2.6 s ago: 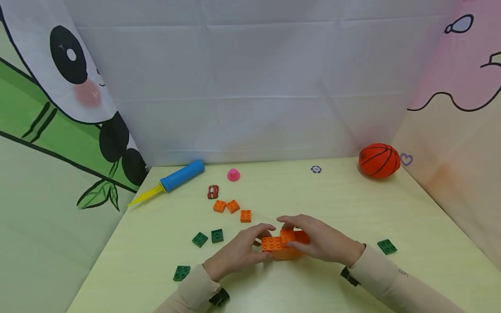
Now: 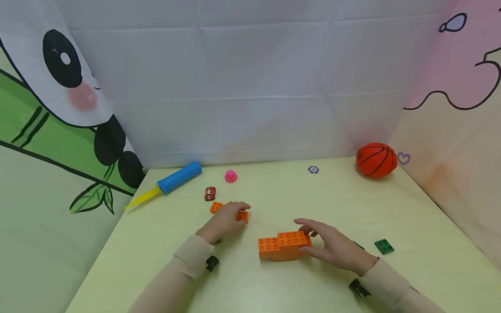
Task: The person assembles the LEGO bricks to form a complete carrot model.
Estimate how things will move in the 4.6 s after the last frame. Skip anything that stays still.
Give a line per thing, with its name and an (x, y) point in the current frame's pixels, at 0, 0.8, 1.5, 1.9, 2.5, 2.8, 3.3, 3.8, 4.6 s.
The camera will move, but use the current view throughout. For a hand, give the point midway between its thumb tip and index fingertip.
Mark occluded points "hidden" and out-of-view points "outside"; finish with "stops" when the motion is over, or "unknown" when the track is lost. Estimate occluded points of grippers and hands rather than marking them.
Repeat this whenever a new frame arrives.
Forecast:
orange square brick: (243, 217) (261, 230) (269, 238) stops
orange square brick: (229, 208) (229, 208) (229, 208) (229, 208) (229, 208) (229, 208) (234, 207) (259, 212) (291, 231)
left hand: (242, 214) (259, 225) (268, 237) (268, 233) (267, 231) (239, 205) (229, 203) (256, 205) (289, 227)

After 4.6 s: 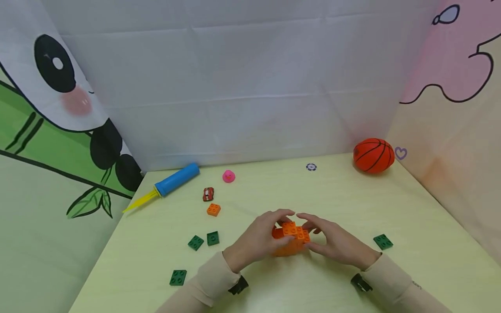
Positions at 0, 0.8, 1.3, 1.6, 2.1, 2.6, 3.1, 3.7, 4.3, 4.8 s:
orange square brick: (213, 210) (213, 210) (213, 210) (213, 210) (215, 207) (232, 206) (274, 224) (275, 229) stops
left hand: (287, 226) (286, 224) (223, 200) (211, 201) (208, 203) (231, 203) (273, 222) (273, 227) (272, 223) (261, 222)

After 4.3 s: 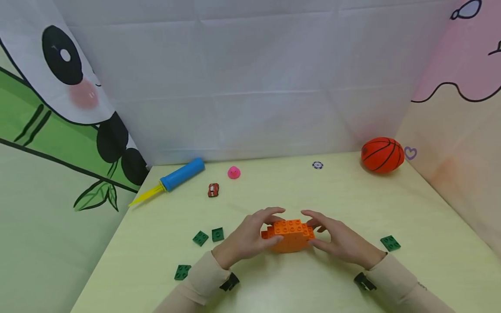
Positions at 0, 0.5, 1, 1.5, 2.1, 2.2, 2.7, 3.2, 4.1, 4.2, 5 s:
green square plate: (200, 237) (200, 237) (200, 237) (194, 241) (220, 223) (232, 221) (275, 225) stops
left hand: (278, 222) (266, 221) (203, 233) (193, 237) (220, 218) (232, 217) (274, 221) (274, 220) (215, 230) (215, 232) (221, 227)

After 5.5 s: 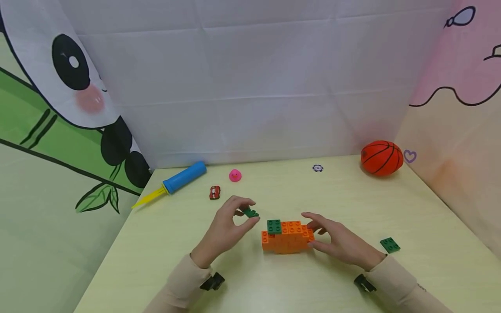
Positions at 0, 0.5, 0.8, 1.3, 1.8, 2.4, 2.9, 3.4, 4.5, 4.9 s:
green square plate: (250, 213) (286, 224) stops
green square plate: (390, 245) (390, 245) (390, 245) (390, 245) (390, 245) (390, 245) (391, 247) (357, 225) (301, 227) (299, 227)
left hand: (250, 212) (282, 222) (285, 224) (282, 223) (282, 223) (267, 225) stops
right hand: (296, 228) (296, 230) (296, 230) (296, 230) (297, 229) (301, 229) (371, 246) (341, 221) (287, 222) (315, 235)

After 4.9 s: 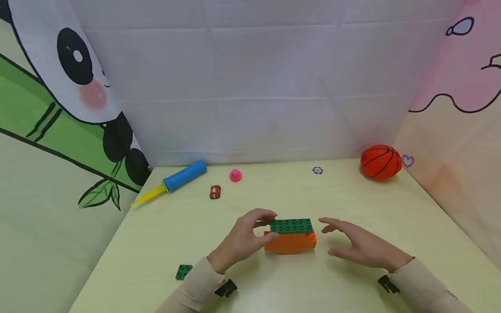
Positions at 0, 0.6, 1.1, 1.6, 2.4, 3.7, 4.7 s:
green square plate: hidden (362, 252) (339, 221) (314, 221) stops
green square plate: (184, 271) (184, 271) (184, 271) (184, 271) (184, 271) (182, 273) (257, 217)
left hand: (271, 224) (271, 225) (270, 225) (271, 224) (271, 224) (188, 272) (257, 215)
right hand: (315, 234) (347, 253) (324, 220) (299, 219) (305, 218) (298, 222) (299, 221)

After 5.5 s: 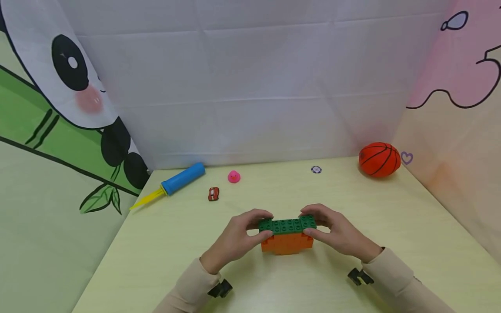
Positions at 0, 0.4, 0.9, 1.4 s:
left hand: (266, 224) (268, 224) (267, 222) (260, 237)
right hand: (295, 221) (295, 221) (296, 220) (296, 236)

